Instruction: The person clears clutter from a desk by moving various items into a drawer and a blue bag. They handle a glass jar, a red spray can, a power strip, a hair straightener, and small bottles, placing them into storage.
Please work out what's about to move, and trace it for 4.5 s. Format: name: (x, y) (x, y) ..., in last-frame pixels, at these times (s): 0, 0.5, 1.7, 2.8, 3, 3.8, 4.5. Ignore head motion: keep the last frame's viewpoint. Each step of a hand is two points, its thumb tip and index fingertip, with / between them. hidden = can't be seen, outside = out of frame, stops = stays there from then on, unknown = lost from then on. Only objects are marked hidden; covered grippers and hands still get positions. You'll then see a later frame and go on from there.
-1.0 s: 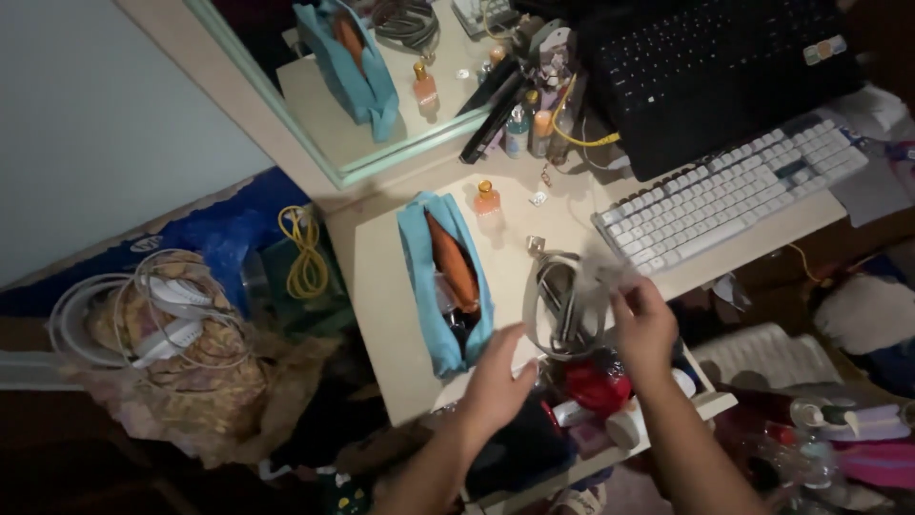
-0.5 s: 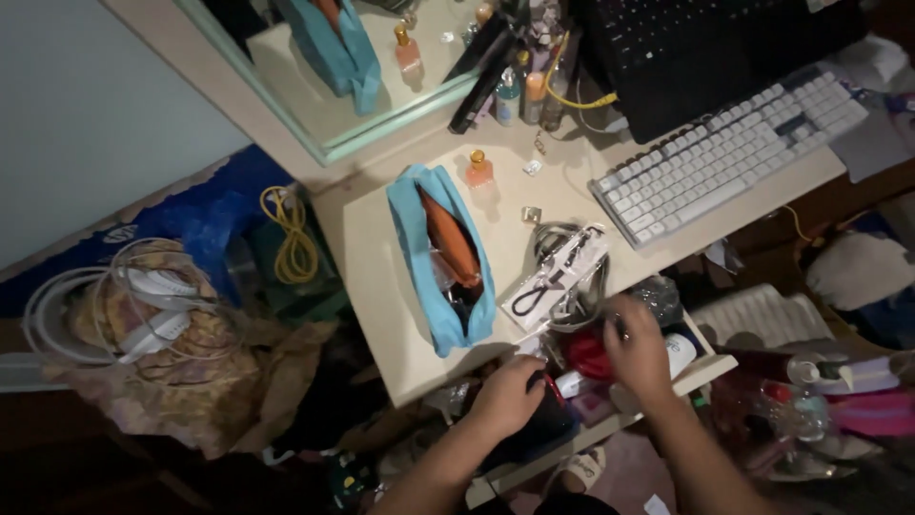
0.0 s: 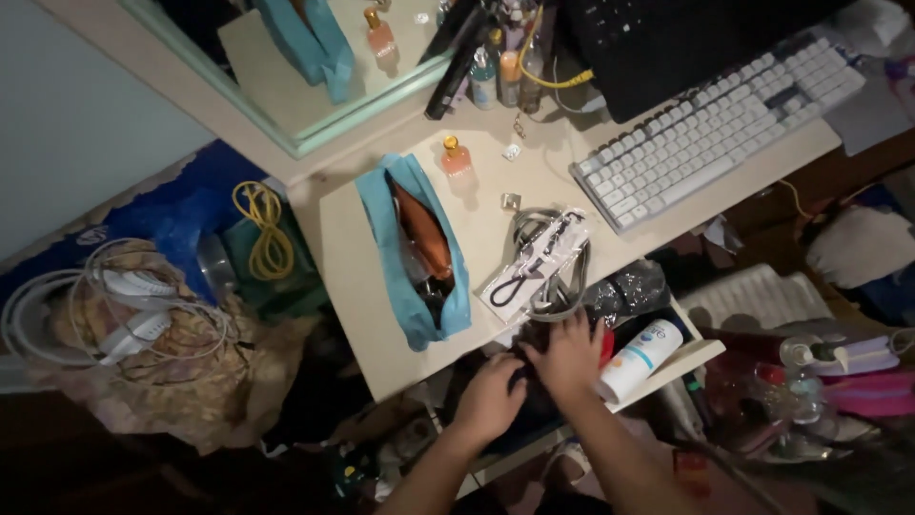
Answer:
clear square glass perfume bottle: hidden hidden (476, 307) (424, 281) (376, 337) (349, 427) (436, 361)
square perfume cap: (510, 202) (510, 202) (510, 202) (479, 240) (437, 291) (443, 366) (469, 306)
left hand: (524, 379)/(522, 361) (523, 425)/(502, 369) (496, 305)/(497, 289) (466, 302)/(467, 289) (438, 343)/(444, 322) (447, 415)/(460, 378) (465, 317)/(490, 310)
right hand: (523, 345)/(557, 310) (530, 352)/(557, 311) (530, 327)/(536, 291) (494, 262)/(468, 226) (465, 322)/(445, 282) (444, 403)/(458, 376) (511, 314)/(500, 298)

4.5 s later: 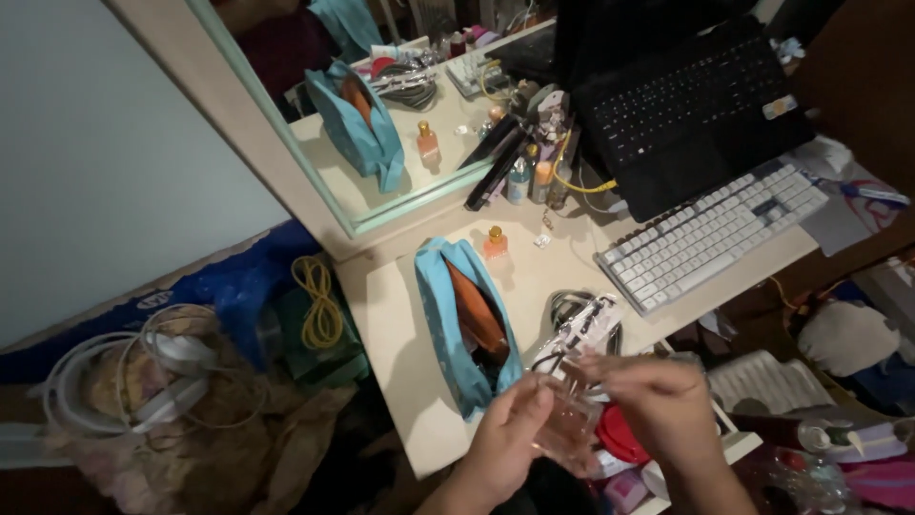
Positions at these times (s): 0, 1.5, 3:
clear square glass perfume bottle: (566, 419) (526, 230) (529, 236)
small pink perfume bottle with gold cap: (495, 243) (495, 243) (549, 325)
left hand: (546, 389)/(562, 384) (511, 321)/(507, 313) (542, 297)/(556, 269)
right hand: (603, 384)/(596, 369) (533, 249)/(525, 237) (565, 350)/(566, 302)

